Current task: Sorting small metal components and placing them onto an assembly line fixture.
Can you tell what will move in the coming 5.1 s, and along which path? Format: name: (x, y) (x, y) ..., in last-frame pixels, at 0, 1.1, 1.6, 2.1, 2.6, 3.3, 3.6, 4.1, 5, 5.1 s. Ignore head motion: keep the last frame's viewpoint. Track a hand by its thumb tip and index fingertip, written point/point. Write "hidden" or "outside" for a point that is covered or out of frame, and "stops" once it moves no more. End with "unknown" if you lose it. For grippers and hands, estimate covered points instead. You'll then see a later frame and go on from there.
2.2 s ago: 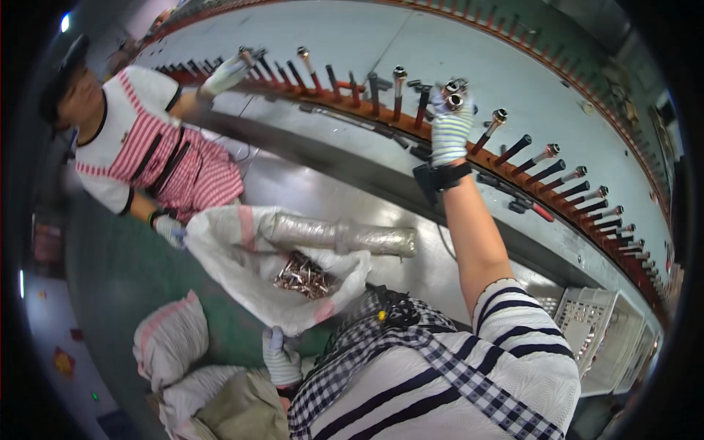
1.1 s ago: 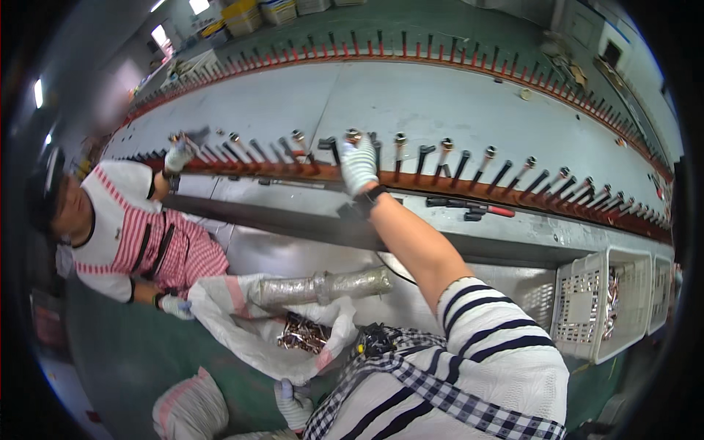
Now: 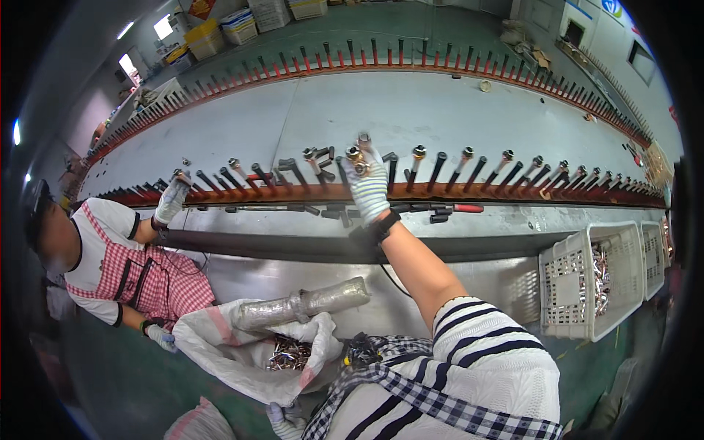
white woven sack with pink stripe: (259, 352) (241, 349) (241, 351) (244, 347) (254, 344) (252, 353) (255, 349) (244, 359) (240, 375) (234, 363)
plastic-wrapped metal cylinder: (303, 305) (303, 305) (304, 302) (295, 307) (284, 304) stops
bunch of shiny metal tubes: (357, 157) (290, 306) hidden hidden hidden hidden hidden hidden hidden hidden
bunch of shiny metal tubes: hidden hidden hidden hidden (273, 156) (281, 156) (313, 158) (380, 149) hidden hidden
left hand: (275, 407)/(275, 403) (262, 397)/(261, 388) (261, 396)/(262, 388) (265, 397)/(261, 390) (273, 403)/(269, 391) (275, 412)/(276, 408) (278, 401)/(275, 390) (281, 399)/(282, 392) (274, 387)/(269, 377) (276, 389)/(273, 379)
right hand: (354, 156)/(358, 143) (300, 318)/(286, 292) (311, 308)/(301, 288) (321, 315)/(301, 297) (257, 175)/(265, 157) (263, 173)/(265, 157) (307, 162)/(311, 146) (371, 158)/(372, 144) (315, 319)/(305, 314) (308, 314)/(300, 304)

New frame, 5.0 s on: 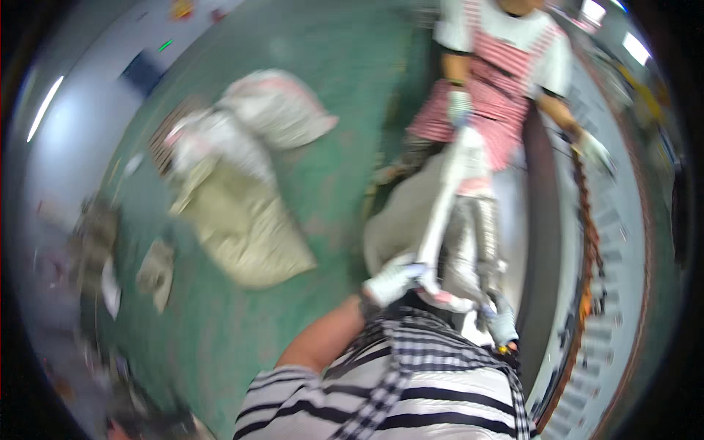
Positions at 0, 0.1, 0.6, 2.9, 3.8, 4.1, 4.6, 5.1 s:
white woven sack with pink stripe: (435, 225) (446, 218) (457, 232) (434, 223) (452, 232) (437, 218) (446, 230) (448, 223)
bunch of shiny metal tubes: hidden hidden hidden hidden (631, 276) (606, 328) (592, 362) (579, 393)
left hand: (424, 267)/(432, 258) (421, 269)/(428, 261) (404, 253)/(410, 241) (415, 267)/(422, 260) (399, 253)/(400, 250) (376, 245)/(378, 253) (393, 248)/(394, 257) (397, 256)/(402, 250)
right hand: (482, 305)/(485, 293) (490, 302)/(497, 290) (593, 292)/(610, 300) (467, 301)/(478, 277) (626, 270)/(633, 269) (609, 323)/(613, 328) (596, 353)/(600, 361) (580, 370)/(586, 373)

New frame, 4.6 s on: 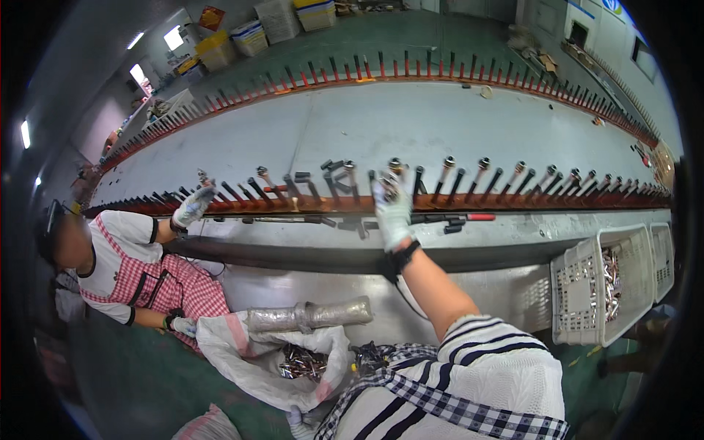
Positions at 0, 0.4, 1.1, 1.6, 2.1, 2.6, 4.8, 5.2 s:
white woven sack with pink stripe: (275, 359) (263, 367) (267, 408) (268, 402) (258, 384) (276, 367) (274, 408) (285, 409)
bunch of shiny metal tubes: (391, 179) (431, 179) hidden hidden hidden hidden hidden hidden
left hand: (295, 408)/(307, 401) (295, 412)/(293, 404) (291, 403)/(289, 396) (295, 406)/(294, 399) (294, 417)/(292, 408) (298, 419)/(298, 411) (293, 401)/(292, 393) (293, 394)/(289, 388)
right hand: (378, 180)/(390, 165) (402, 190)/(407, 177) (275, 285)/(264, 273) (312, 359)/(301, 358) (304, 329)/(293, 320) (323, 206)/(335, 181) unknown

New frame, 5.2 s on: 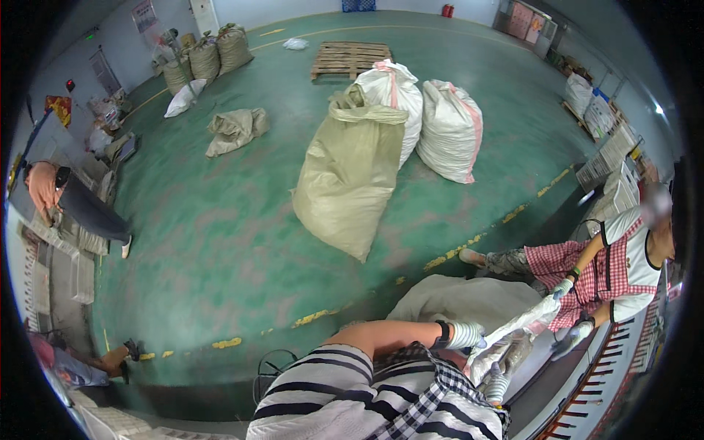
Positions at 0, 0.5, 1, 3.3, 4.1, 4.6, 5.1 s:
white woven sack with pink stripe: (479, 319) (486, 320) (512, 347) (506, 344) (507, 343) (503, 334) (515, 334)
bunch of shiny metal tubes: hidden hidden outside (515, 383) hidden hidden hidden
left hand: (484, 346)/(485, 342) (483, 344)/(483, 347) (484, 327)/(484, 330) (472, 332)/(467, 332) (480, 325)/(477, 327) (480, 347)/(483, 346) (480, 345)/(479, 349)
right hand: (497, 365)/(509, 358) (506, 396)/(516, 393) outside (487, 391)/(509, 390) unknown

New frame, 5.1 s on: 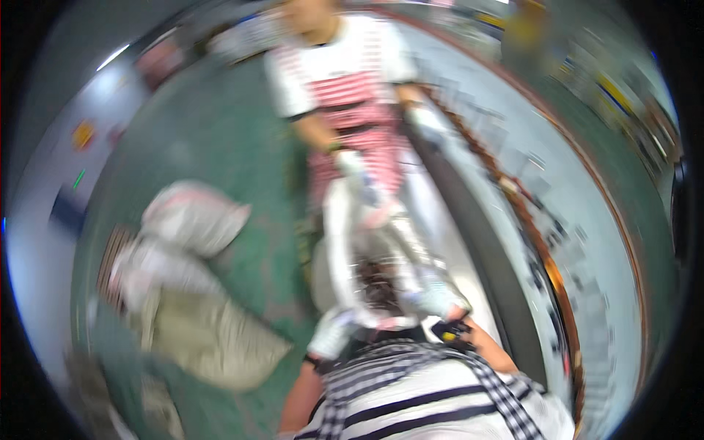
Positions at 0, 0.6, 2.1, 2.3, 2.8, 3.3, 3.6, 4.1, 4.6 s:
white woven sack with pink stripe: (363, 264) (388, 261) (376, 259) (384, 261) (379, 260) (388, 263) (382, 260) (392, 268) (386, 263)
bunch of shiny metal tubes: hidden (586, 253) (571, 222) (570, 254) (580, 269) (563, 230) (408, 248) hidden hidden
bunch of shiny metal tubes: hidden hidden hidden hidden hidden hidden hidden (578, 212) (590, 252)
left hand: (359, 312)/(365, 310) (351, 302)/(354, 303) (335, 314)/(340, 310) (339, 310)/(342, 310) (341, 312)/(345, 312) (349, 314)/(354, 311) (346, 314)/(347, 313) (353, 311)/(353, 310) (352, 312)/(352, 311)
right hand: (429, 294)/(426, 276) (576, 250)/(590, 250) (564, 216)/(580, 208) (566, 245)/(578, 243) (571, 259)/(586, 259) (540, 233)/(555, 220) (435, 283)/(447, 258) (568, 209)/(576, 205) (588, 249)/(595, 246)

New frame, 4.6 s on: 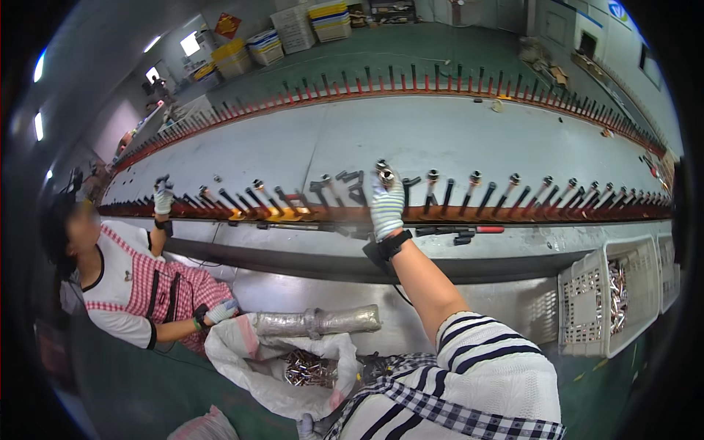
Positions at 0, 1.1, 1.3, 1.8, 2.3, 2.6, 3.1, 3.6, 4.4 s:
bunch of shiny metal tubes: (385, 174) (305, 348) hidden hidden hidden hidden hidden hidden hidden
bunch of shiny metal tubes: hidden hidden hidden (385, 164) (409, 173) (380, 176) (335, 179) (359, 174) (298, 336)
right hand: (380, 175)/(384, 164) (312, 337)/(300, 328) (333, 338)/(323, 323) (369, 173)/(374, 162) (403, 177)/(420, 158) (376, 181)/(386, 161) (323, 187)/(327, 164) (354, 176)/(351, 162) (318, 343)/(298, 320)

